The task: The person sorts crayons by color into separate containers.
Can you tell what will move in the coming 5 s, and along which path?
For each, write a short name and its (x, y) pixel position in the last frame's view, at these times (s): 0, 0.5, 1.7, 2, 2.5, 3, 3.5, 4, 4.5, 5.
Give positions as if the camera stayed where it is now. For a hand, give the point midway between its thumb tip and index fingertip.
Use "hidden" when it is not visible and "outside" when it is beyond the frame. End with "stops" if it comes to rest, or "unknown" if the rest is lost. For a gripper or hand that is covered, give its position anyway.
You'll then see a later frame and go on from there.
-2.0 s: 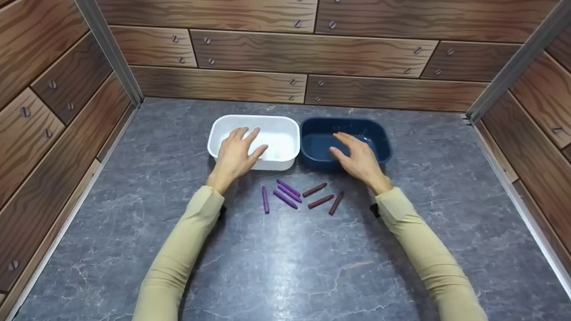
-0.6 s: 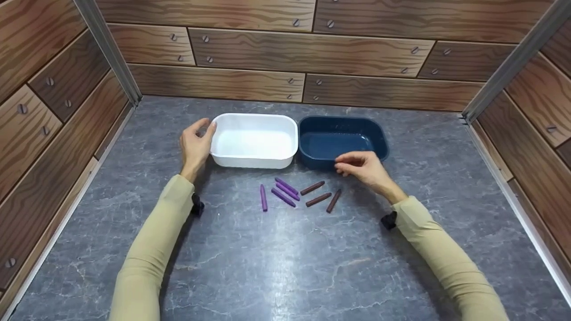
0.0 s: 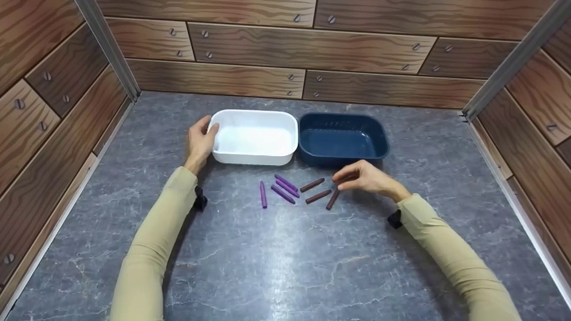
brown crayon: (333, 199) (333, 199) (336, 190) (322, 188) (299, 176) (281, 152) (265, 141) (255, 132) stops
right hand: (342, 188) (344, 194) (343, 193) (335, 190) (314, 179) (298, 158) (284, 148) (273, 139) (269, 138) (268, 141)

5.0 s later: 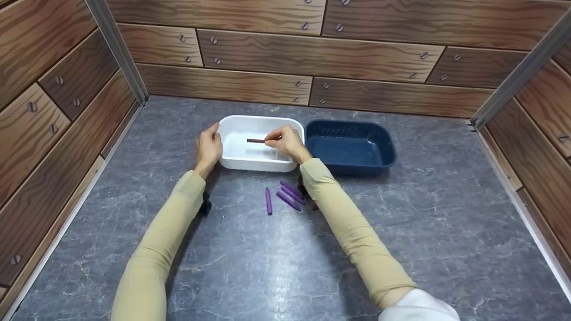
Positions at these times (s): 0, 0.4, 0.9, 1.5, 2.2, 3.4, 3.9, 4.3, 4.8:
right hand: (274, 147) (275, 153) (275, 156) (275, 157) (273, 148) (297, 148) (316, 167) (328, 184) (337, 200)

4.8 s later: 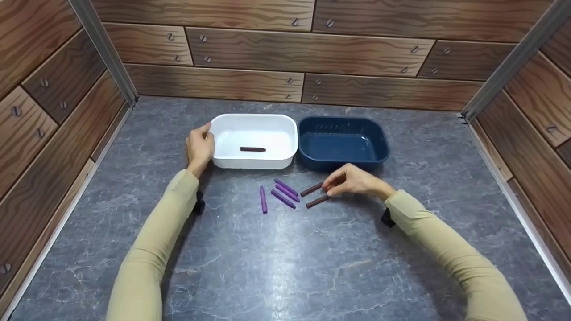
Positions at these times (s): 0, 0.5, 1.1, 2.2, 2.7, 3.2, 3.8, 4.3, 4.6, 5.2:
brown crayon: (319, 201) (318, 200) (318, 201) (304, 181) (296, 167) (283, 152) (271, 140) (263, 134) (260, 134) (256, 131)
right hand: (332, 196) (332, 200) (333, 201) (321, 184) (313, 171) (302, 158) (290, 147) (283, 142) (279, 141) (274, 137)

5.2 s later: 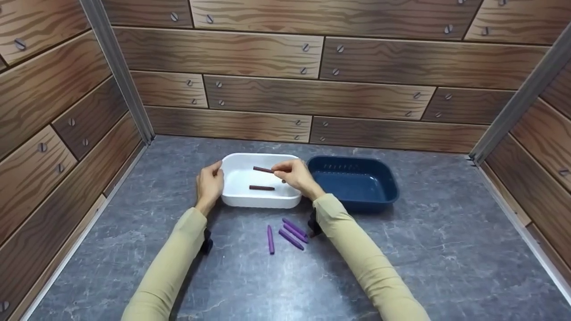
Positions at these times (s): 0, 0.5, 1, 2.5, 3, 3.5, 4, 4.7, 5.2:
brown crayon: (264, 169) (262, 174) (261, 180) (262, 185) stops
right hand: (282, 176) (279, 180) (278, 187) (278, 185) (278, 180) (279, 182) (288, 182) (306, 187) (321, 199)

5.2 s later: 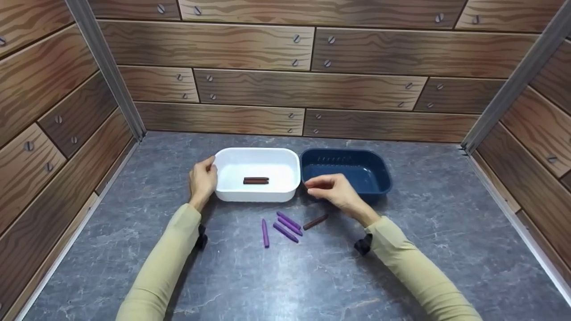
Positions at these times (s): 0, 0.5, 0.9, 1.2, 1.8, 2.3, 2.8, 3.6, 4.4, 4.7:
brown crayon: (315, 222) (315, 222) (315, 222) (315, 222) (314, 223) (313, 217) (305, 211) (267, 170) (259, 156) (256, 161)
right hand: (314, 192) (327, 206) (330, 212) (329, 217) (328, 223) (327, 220) (319, 214) (286, 175) (277, 163) (274, 165)

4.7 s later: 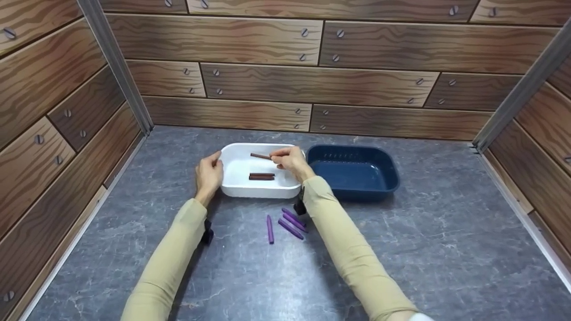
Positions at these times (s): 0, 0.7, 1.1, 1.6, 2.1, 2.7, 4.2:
brown crayon: (261, 157) (262, 167) (262, 169) stops
right hand: (280, 161) (280, 170) (280, 172) (281, 173) (277, 166) (285, 161) (393, 161)

